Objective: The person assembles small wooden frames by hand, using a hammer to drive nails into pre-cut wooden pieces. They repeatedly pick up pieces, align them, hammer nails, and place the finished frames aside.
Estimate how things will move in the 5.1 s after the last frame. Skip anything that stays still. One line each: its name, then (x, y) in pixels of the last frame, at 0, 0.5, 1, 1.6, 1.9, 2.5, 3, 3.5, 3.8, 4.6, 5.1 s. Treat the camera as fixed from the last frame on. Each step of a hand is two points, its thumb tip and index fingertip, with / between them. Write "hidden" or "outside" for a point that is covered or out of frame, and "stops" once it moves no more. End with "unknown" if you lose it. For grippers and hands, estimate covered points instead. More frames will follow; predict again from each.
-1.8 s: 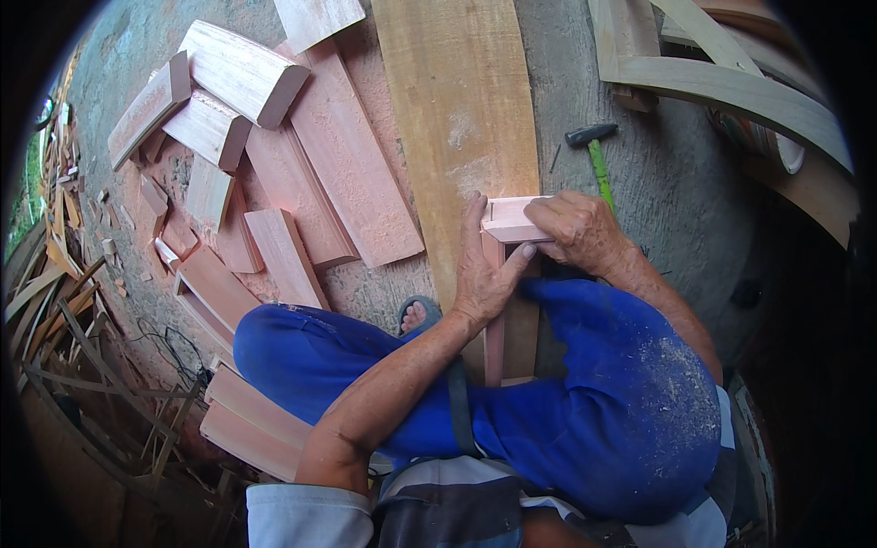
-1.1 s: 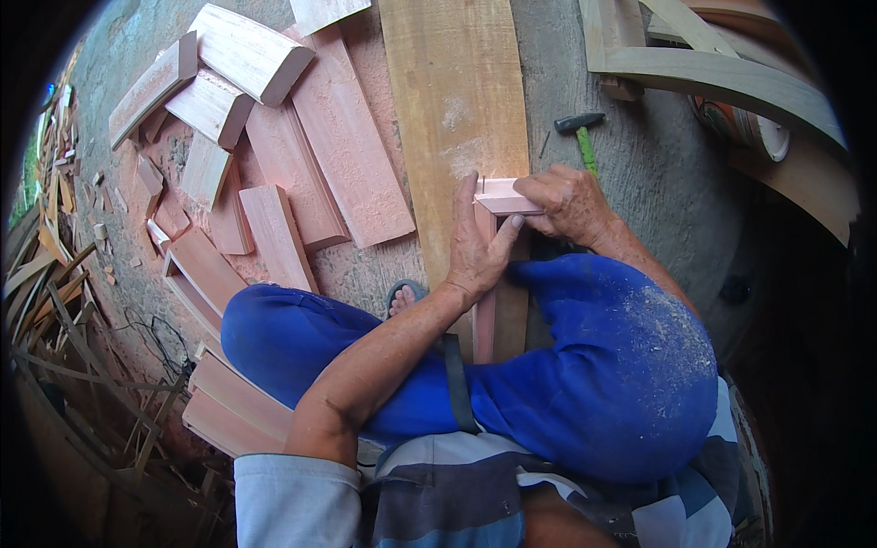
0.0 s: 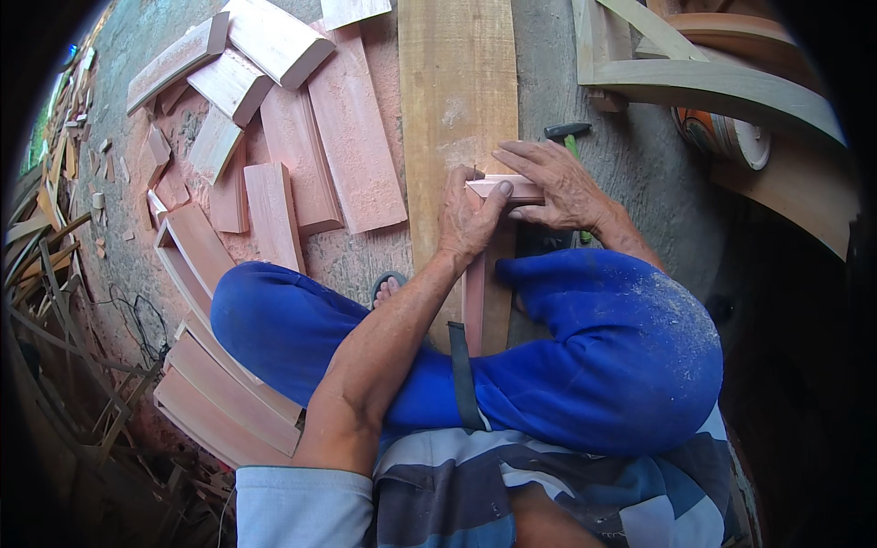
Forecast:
hammer with green handle: (570, 147) (596, 162) (553, 254) (549, 238) (506, 169) (543, 122) (548, 161) (539, 163) (503, 157) (385, 174) (564, 231)
left hand: (508, 189)/(480, 178) (510, 184)/(485, 174) (508, 185)/(484, 178) (505, 198)/(468, 173) (491, 239)/(464, 206) (494, 242)/(466, 199) (485, 242)/(449, 199) (478, 243)/(440, 201) (474, 240)/(439, 202) (476, 237)/(449, 204) (479, 238)/(454, 201)
right hand: (522, 191)/(513, 152) (590, 171)/(600, 152) (555, 269)/(527, 243) (573, 257)/(556, 227) (548, 191)/(517, 166) (543, 153)/(546, 139) (539, 182)/(549, 190) (537, 184)/(548, 185) (529, 171)/(503, 144) (442, 170)/(399, 171) (583, 230)/(554, 223)

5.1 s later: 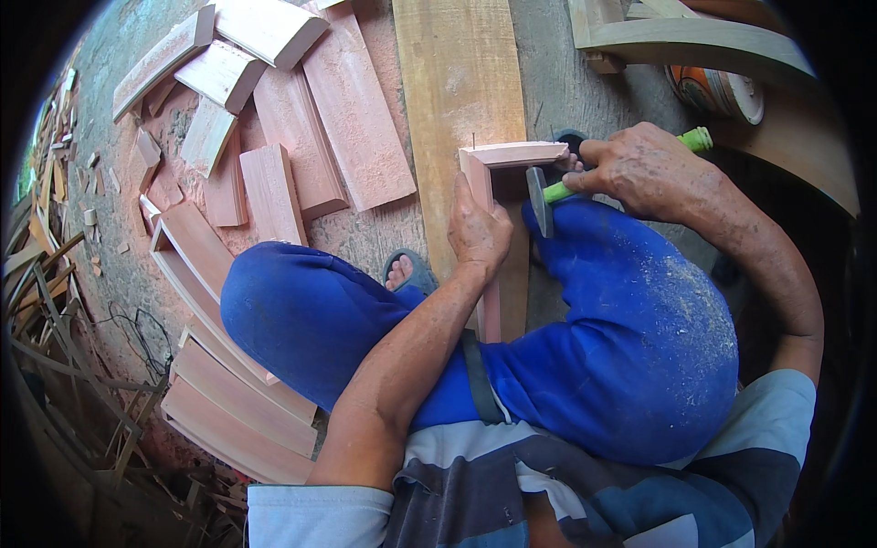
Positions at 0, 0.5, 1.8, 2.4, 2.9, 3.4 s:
hammer with green handle: (582, 184) (544, 173) (528, 51) (432, 137) (469, 134) (554, 150)
right hand: (600, 182)/(570, 178) (586, 173)/(546, 169) (540, 96)/(521, 77) (508, 141)/(450, 127) (512, 143)/(471, 125) (590, 160)/(558, 139)

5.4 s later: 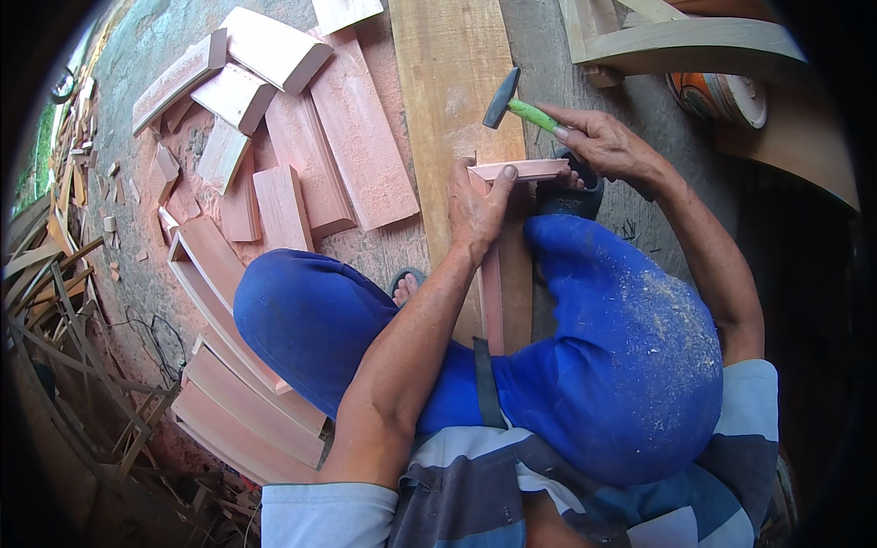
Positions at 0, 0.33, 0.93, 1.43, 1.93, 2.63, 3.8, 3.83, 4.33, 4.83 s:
hammer with green handle: (534, 116) (514, 117) (532, 118) (558, 79) (571, 98) (565, 90) (352, 152) (383, 153) (521, 107) (529, 98)
left hand: (513, 168)/(469, 159) (515, 167)/(471, 157) (512, 167)/(467, 156) (511, 174)/(461, 158) (504, 238)/(466, 203) (514, 200)/(461, 163) (508, 238)/(476, 203) (512, 239)/(482, 203) (505, 237)/(468, 196) (500, 235)/(464, 193)
right hand: (560, 128)/(540, 104) (537, 115)/(515, 94) (557, 123)/(537, 100) (566, 97)/(559, 79) (575, 147)/(568, 141) (580, 118)/(587, 106) (469, 141)/(396, 142) (495, 147)/(429, 143) (558, 118)/(535, 93) (564, 114)/(544, 88)

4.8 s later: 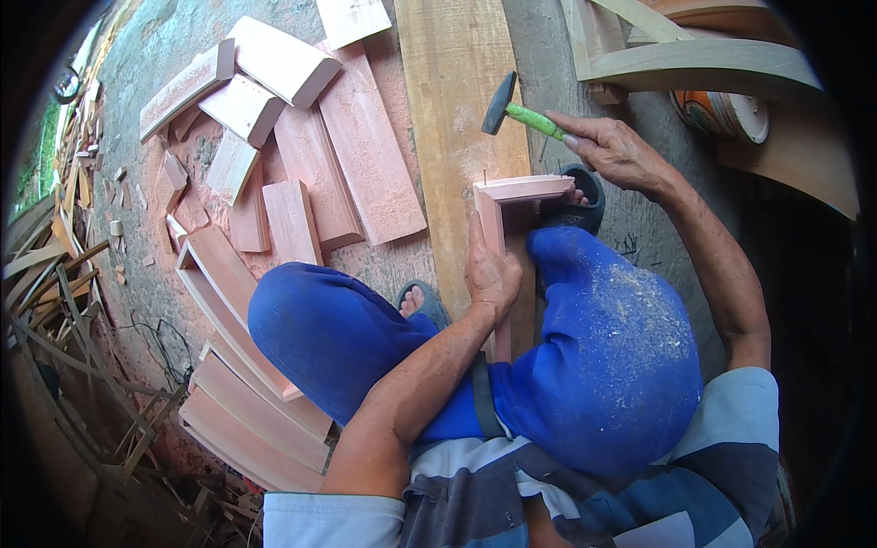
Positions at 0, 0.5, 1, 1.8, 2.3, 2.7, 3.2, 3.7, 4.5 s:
hammer with green handle: (534, 122) (522, 153) (586, 40) (527, 46) (515, 135) (523, 61) (534, 91) (547, 103) (524, 77)
partly assembled pink wooden frame: (497, 252) (497, 254) (501, 253) (496, 253) (497, 254) (498, 254) (489, 269) (482, 205) (476, 165)
left hand: (504, 253)/(470, 211) (506, 254)/(472, 213) (503, 253)/(469, 214) (503, 258)/(469, 217) (505, 263)/(470, 223) (501, 258)/(469, 220) (497, 267)/(469, 225) (469, 157)/(462, 154) (446, 86)/(427, 81)
right hand: (568, 136)/(549, 110) (561, 130)/(540, 101) (563, 104)/(547, 73) (548, 117)/(528, 99) (540, 135)/(518, 123) (540, 83)/(524, 65) (548, 124)/(550, 102) (570, 152)/(569, 138) (491, 199)/(506, 170)

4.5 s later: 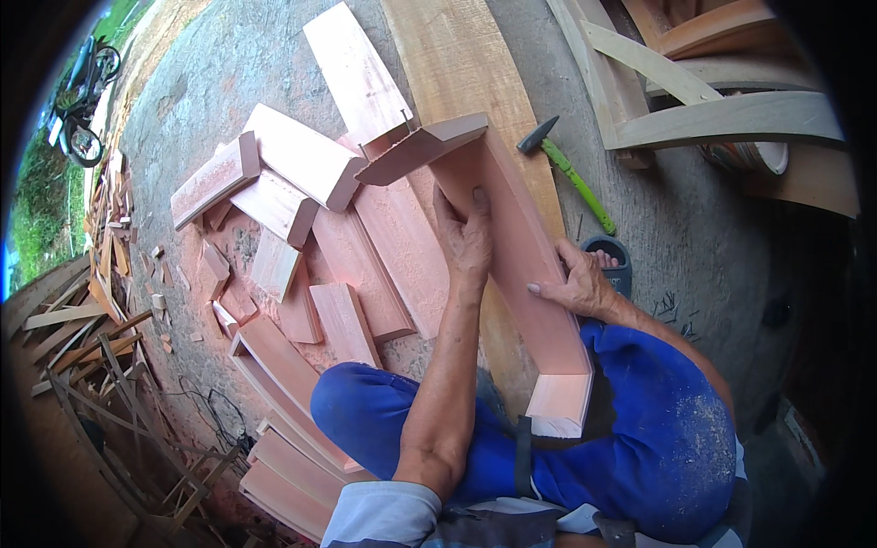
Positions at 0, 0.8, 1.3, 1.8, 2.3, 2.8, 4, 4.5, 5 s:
partly assembled pink wooden frame: (515, 260) (545, 304) (555, 305) (560, 317) (553, 315) (562, 308) (582, 209) (564, 301) (562, 311)
pink bevelled wooden plank: (344, 327) (344, 327) (344, 327) (344, 327) (319, 347) (281, 310) (301, 328) stops
long mitred wooden plank with grooved edge: hidden hidden hidden hidden (421, 497) (421, 497) (441, 486) (455, 511) (380, 487)
left hand: (476, 188)/(455, 173) (573, 301)/(523, 266) (289, 286)/(278, 259) (389, 367)/(352, 358) (339, 369)/(328, 347) (296, 337)/(283, 321) (459, 442)/(446, 434) (467, 464)/(471, 463) (370, 488)/(363, 493)
right hand: (533, 291)/(544, 255) (590, 297)/(578, 280) (575, 273)/(561, 237) (567, 287)/(547, 264) (557, 280)/(537, 261) (563, 284)/(544, 265) (592, 238)/(578, 222) (567, 269)/(554, 258) (560, 281)/(547, 270)

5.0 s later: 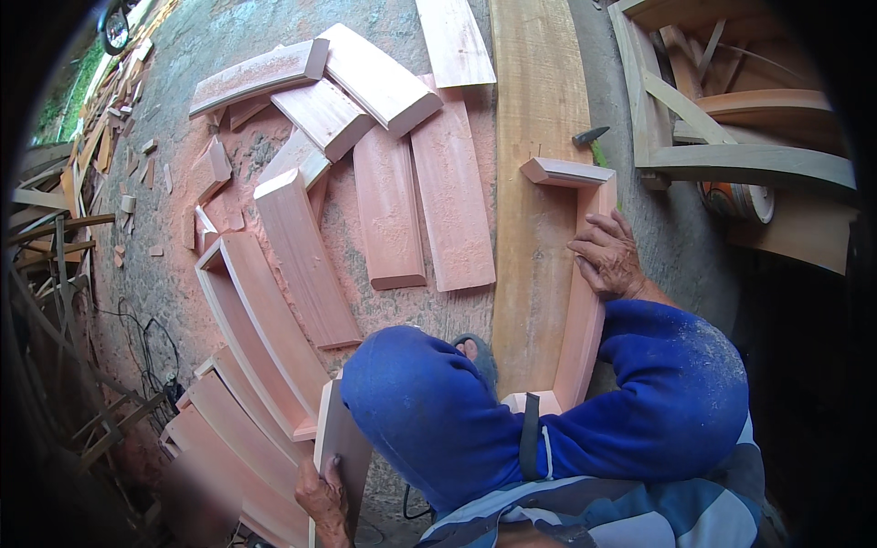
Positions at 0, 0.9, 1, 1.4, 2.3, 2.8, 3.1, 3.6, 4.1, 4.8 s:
partly assembled pink wooden frame: (581, 285) (592, 282) (593, 281) (593, 281) (593, 281) (593, 281) (593, 281) (593, 281) (572, 282) (580, 304)
long mitred wooden plank with grooved edge: (341, 459) (414, 133) (449, 133) (525, 150) (430, 152) (526, 178) (528, 240) (540, 241) (561, 244) (574, 268)
left hand: (332, 457)/(319, 464) (366, 88)/(397, 90) (404, 100)/(431, 101) (474, 99)/(473, 111) (314, 205)/(360, 166) (525, 227)/(484, 208) (515, 274)/(498, 251) (526, 247)/(498, 208) (522, 216)/(496, 164) (543, 256)/(515, 203)
right hand: (580, 261)/(571, 247) (550, 274)/(541, 244) (529, 283)/(508, 220) (492, 313)/(504, 210) (511, 124)/(500, 96) (485, 113)/(477, 115) (492, 228)/(489, 228) (558, 197)/(557, 160) (567, 182)/(572, 172) (574, 228)/(582, 210)

